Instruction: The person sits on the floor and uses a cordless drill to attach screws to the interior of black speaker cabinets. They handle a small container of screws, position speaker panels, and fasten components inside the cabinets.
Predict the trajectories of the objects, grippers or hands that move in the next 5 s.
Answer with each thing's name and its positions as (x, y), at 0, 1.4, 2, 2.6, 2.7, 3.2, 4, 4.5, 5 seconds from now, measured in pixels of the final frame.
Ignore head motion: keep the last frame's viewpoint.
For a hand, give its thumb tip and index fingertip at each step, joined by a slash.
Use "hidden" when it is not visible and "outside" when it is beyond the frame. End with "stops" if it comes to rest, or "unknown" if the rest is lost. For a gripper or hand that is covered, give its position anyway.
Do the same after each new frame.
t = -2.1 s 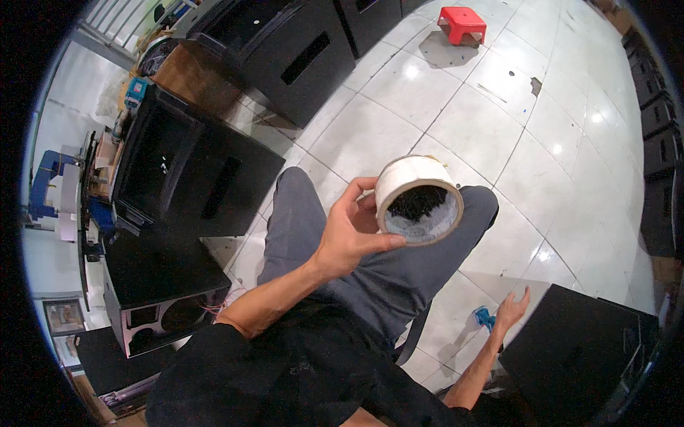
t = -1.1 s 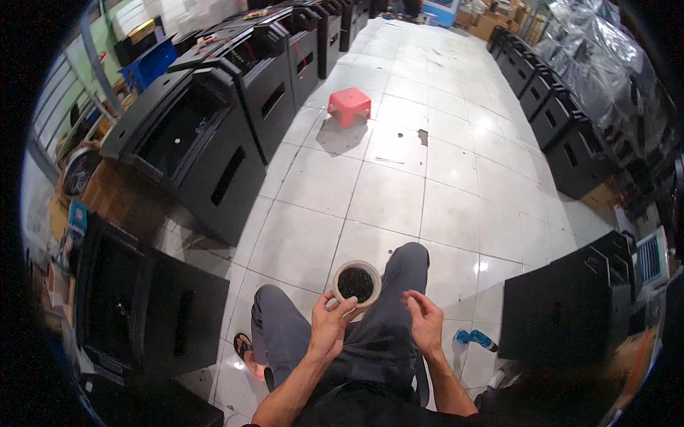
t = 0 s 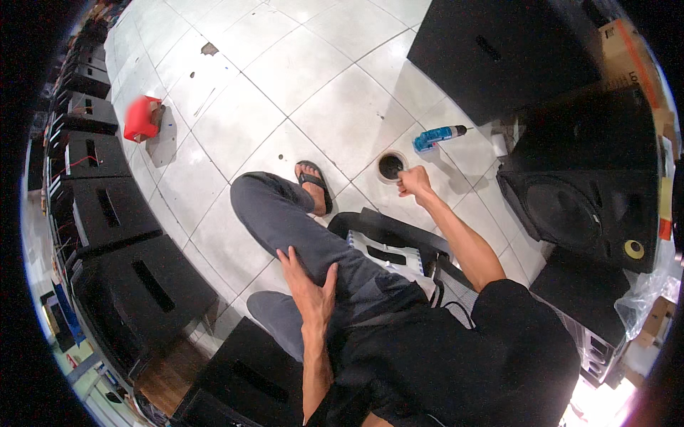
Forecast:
left hand: (333, 267)/(290, 247) (305, 325)/(298, 322) outside outside outside outside outside outside outside
right hand: (399, 175)/(398, 181) (358, 181)/(364, 175) (225, 226)/(230, 208) (270, 393)/(263, 380) (280, 408)/(271, 397) outside outside outside outside

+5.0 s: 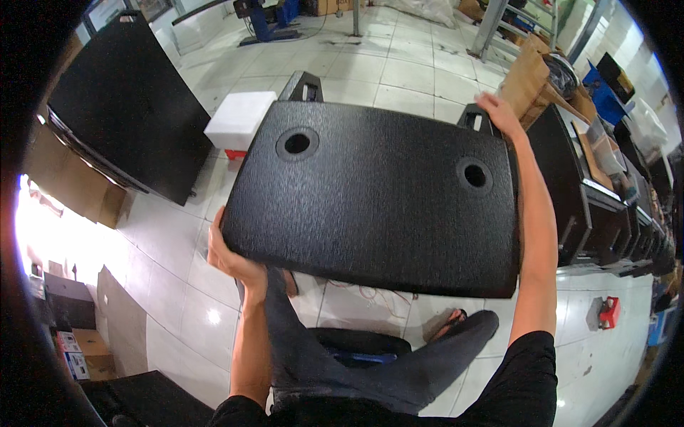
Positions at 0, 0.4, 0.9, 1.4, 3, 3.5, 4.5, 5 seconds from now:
black speaker cabinet: (376, 197) (364, 203) (392, 180) (409, 193) (391, 196) (412, 189) (416, 188) (401, 201)
left hand: (213, 230)/(225, 209) (184, 221)/(211, 195) (287, 59)/(283, 76) (358, 281)/(320, 252) (343, 300)/(296, 263) (304, 232)/(289, 188) (318, 232)/(299, 180) (325, 229)/(302, 175)
right hand: (478, 101)/(482, 95) (483, 122)/(479, 119) (528, 214)/(528, 216) (549, 237)/(542, 231) (522, 176)/(521, 196) (531, 218)/(526, 240) (414, 193)/(419, 194) (585, 376)/(561, 360)

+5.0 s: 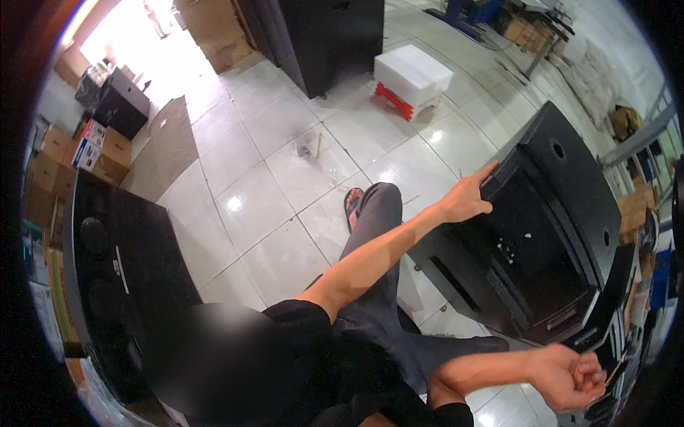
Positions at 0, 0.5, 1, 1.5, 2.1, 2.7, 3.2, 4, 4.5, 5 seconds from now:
black speaker cabinet: (524, 230) (523, 235) (515, 220) (511, 215) (513, 215) (520, 223) (506, 221) (511, 221) (509, 214) (500, 208)
wooden board with clear plastic screw tub: (637, 299) (637, 299) (637, 299) (634, 291) (634, 277) (620, 218) (609, 211) (607, 221) stops
left hand: (487, 207)/(495, 160) (485, 207)/(490, 163) (461, 195)/(467, 165) (453, 196)/(456, 170) (452, 196)/(457, 170) (461, 198)/(467, 162) (459, 193)/(467, 158) (463, 179)/(466, 149) (461, 187)/(458, 173) (428, 172)/(417, 173)
right hand: (597, 392)/(591, 372) (593, 323)/(593, 322) (613, 339)/(611, 345) (632, 298)/(635, 303) (636, 289)/(637, 291) (631, 225)/(632, 228) (595, 215)/(613, 212) (565, 304)/(574, 318) (562, 304)/(560, 319) (552, 307)/(555, 319)

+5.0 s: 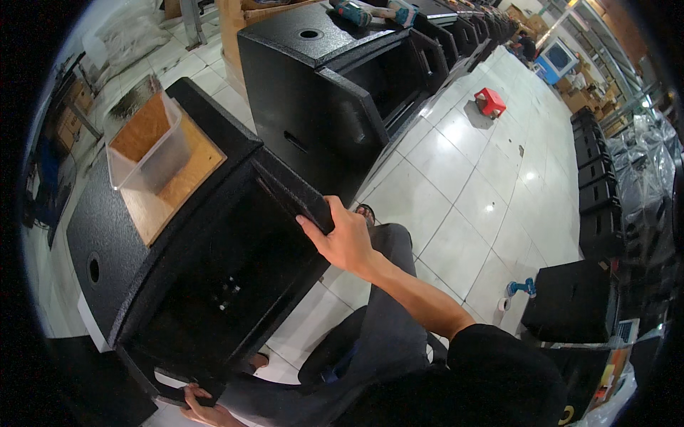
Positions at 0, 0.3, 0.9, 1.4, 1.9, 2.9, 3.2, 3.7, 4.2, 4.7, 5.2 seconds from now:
black speaker cabinet: (198, 251) (202, 241) (194, 248) (215, 208) (212, 202) (211, 201) (231, 212) stops
teal cordless drill with red trigger: (369, 13) (369, 13) (369, 13) (369, 13) (369, 13) (376, 15) (424, 24) (491, 236) (432, 310) (435, 305) (437, 316)
left hand: (181, 386)/(186, 388) (192, 383)/(205, 389) (182, 385)/(186, 387) (177, 352)/(180, 355) (179, 334)/(185, 337) (193, 341)/(199, 344) (114, 319)/(95, 308) (208, 82)/(207, 87) (177, 127)/(173, 120) (169, 110)/(164, 104) (138, 65)/(143, 61)
right hand: (303, 221)/(325, 203) (304, 220)/(318, 213) (309, 237)/(315, 229) (341, 196)/(347, 197) (377, 116)/(379, 117) (382, 32)/(367, 6) (429, 47)/(429, 22) (478, 264)/(473, 229) (427, 329)/(415, 310) (425, 322)/(421, 304) (431, 331)/(418, 307)

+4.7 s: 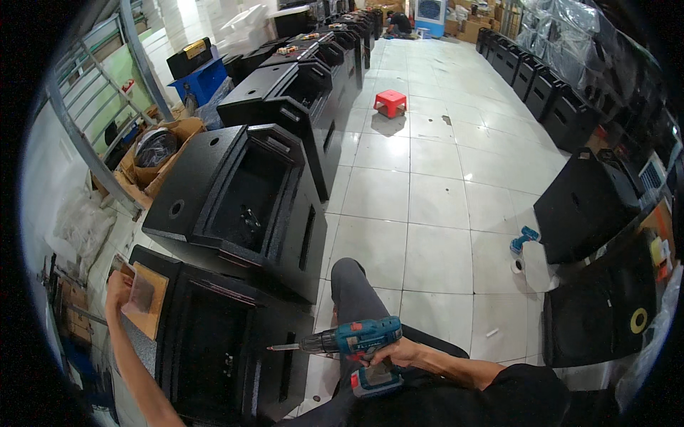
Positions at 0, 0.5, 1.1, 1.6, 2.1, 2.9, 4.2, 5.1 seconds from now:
teal cordless drill with red trigger: (366, 348) (364, 358) (354, 356) (343, 370) (337, 369) (338, 371) (358, 352) (356, 348)
small green circuit board: (228, 364) (228, 364) (228, 364) (228, 364) (228, 364) (228, 364) (229, 355) (214, 339)
small black screw: hidden hidden hidden (265, 384) (265, 388) (264, 385) (278, 348) (281, 342)
left hand: (134, 289)/(129, 286) (99, 282)/(100, 275) (256, 373)/(257, 363) (266, 388)/(263, 379) (264, 395)/(263, 387) (254, 389)/(261, 383) (228, 355)/(217, 365) (214, 348)/(214, 351)
right hand: (371, 362)/(359, 349) (376, 369)/(358, 352) (381, 336)/(355, 336) (370, 350)/(348, 349) (364, 349)/(345, 351) (361, 357)/(345, 355) (374, 338)/(358, 343) (373, 336)/(359, 341)

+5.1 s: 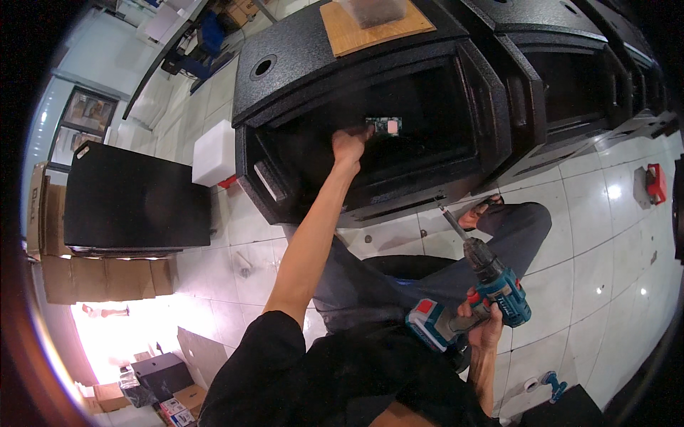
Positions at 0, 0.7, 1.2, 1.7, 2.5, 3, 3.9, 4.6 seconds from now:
teal cordless drill with red trigger: (481, 299) (473, 187) (459, 155) (456, 148) (455, 143) (454, 141) (451, 139) (446, 141)
small green circuit board: (384, 126) (400, 96) stops
small black screw: (439, 203) (432, 90) hidden hidden hidden hidden hidden hidden
left hand: (372, 130)/(367, 131) (391, 98)/(382, 98) (396, 103)/(387, 100) (394, 101)/(388, 101) (396, 101)/(389, 103) (398, 99)/(386, 101) (392, 99)/(390, 99) (397, 110)/(392, 108)
right hand: (495, 306)/(478, 287) (472, 173)/(471, 165) (458, 126)/(458, 126) (450, 115)/(452, 118) (445, 110)/(449, 116) (445, 108)/(447, 116) (443, 108)/(443, 118) (436, 110)/(435, 120)

